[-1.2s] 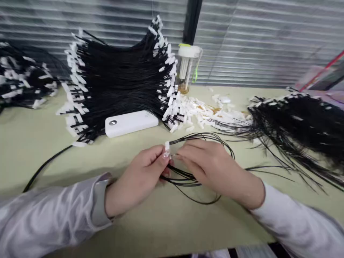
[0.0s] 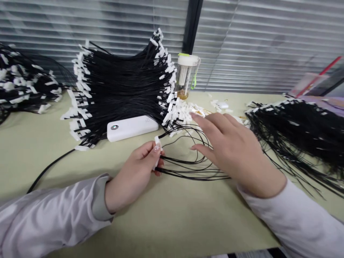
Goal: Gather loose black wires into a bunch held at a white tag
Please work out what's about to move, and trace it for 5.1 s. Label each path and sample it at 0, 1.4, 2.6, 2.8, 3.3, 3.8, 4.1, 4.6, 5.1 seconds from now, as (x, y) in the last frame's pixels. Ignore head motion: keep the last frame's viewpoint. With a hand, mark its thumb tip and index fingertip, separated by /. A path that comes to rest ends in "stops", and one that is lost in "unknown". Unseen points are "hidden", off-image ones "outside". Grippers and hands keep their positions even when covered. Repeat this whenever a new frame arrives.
black wire bunch with white connectors: (185, 156) (180, 147) (185, 151) (187, 152) (184, 161) (181, 164) (182, 165) (186, 156) (181, 146)
left hand: (162, 147)/(165, 156) (163, 146)/(164, 155) (162, 148)/(165, 156) (163, 148)/(166, 156) (164, 149)/(167, 159) (165, 150)/(168, 162) (166, 153)/(168, 164) (163, 148)/(166, 156) (157, 144)/(160, 149)
right hand: (197, 144)/(194, 116) (177, 169)/(177, 171) (224, 126)/(222, 132) (255, 100)/(246, 90) (188, 149)/(185, 153) (188, 150)/(185, 154) (186, 152)/(186, 160) (204, 133)/(203, 139) (194, 178)/(207, 188)

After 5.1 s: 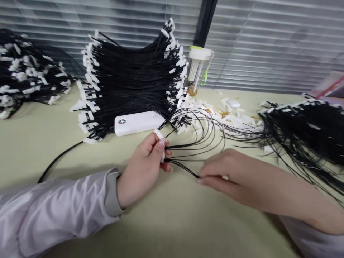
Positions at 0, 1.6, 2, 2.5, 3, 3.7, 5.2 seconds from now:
black wire bunch with white connectors: (191, 145) (202, 156) (197, 164) (197, 171) (195, 175) (195, 175) (190, 146)
left hand: (166, 141)/(168, 147) (173, 147)/(176, 156) (175, 148)/(177, 159) (179, 152)/(179, 162) (181, 154)/(180, 166) (182, 156)/(182, 166) (170, 142)/(171, 152)
right hand: (204, 179)/(217, 191) (260, 117)/(304, 56) (210, 151)/(193, 151) (199, 152)/(188, 149) (196, 155)/(193, 158) (198, 160)/(192, 158) (191, 171)/(193, 178)

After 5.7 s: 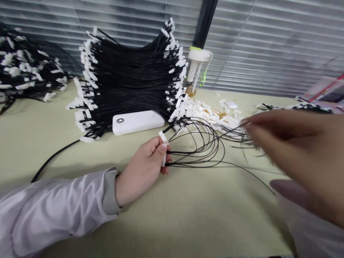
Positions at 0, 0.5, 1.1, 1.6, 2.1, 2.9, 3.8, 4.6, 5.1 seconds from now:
black wire bunch with white connectors: (193, 145) (201, 154) (191, 165) (191, 167) (193, 171) (193, 174) (191, 151) (187, 151) (188, 162)
left hand: (168, 144)/(170, 152) (174, 149)/(176, 159) (176, 151)/(177, 160) (176, 152)/(177, 162) (179, 156)/(179, 165) (182, 159)/(182, 167) (164, 146)/(166, 154) (161, 147)/(165, 153) (168, 148)/(170, 158)
right hand: (244, 137)/(241, 137) outside/(337, 54) (197, 147)/(196, 154) (197, 150)/(196, 158) (191, 156)/(188, 162) (191, 156)/(186, 166) (209, 175)/(199, 178) unknown

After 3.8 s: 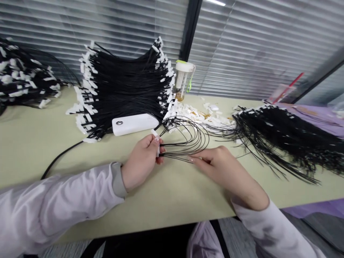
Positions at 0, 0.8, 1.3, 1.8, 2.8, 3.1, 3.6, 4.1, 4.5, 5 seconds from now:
black wire bunch with white connectors: (183, 142) (180, 139) (181, 148) (183, 150) (181, 153) (181, 154) (184, 150) (185, 144) (180, 140) (184, 147)
left hand: (162, 139)/(164, 145) (160, 140)/(163, 145) (165, 140)/(167, 148) (167, 141)/(170, 150) (171, 142)/(172, 151) (174, 143)/(172, 152) (173, 143)/(172, 150) (166, 139)/(167, 145) (162, 138)/(164, 145) (167, 141)/(168, 149)
right hand: (197, 159)/(191, 163) (318, 145)/(315, 117) (184, 137)/(183, 144) (185, 139)/(179, 140) (184, 146)/(179, 149) (182, 147)/(181, 151) (190, 140)/(186, 140) (215, 162)/(217, 147) (249, 142)/(245, 134) (184, 134)/(187, 140)

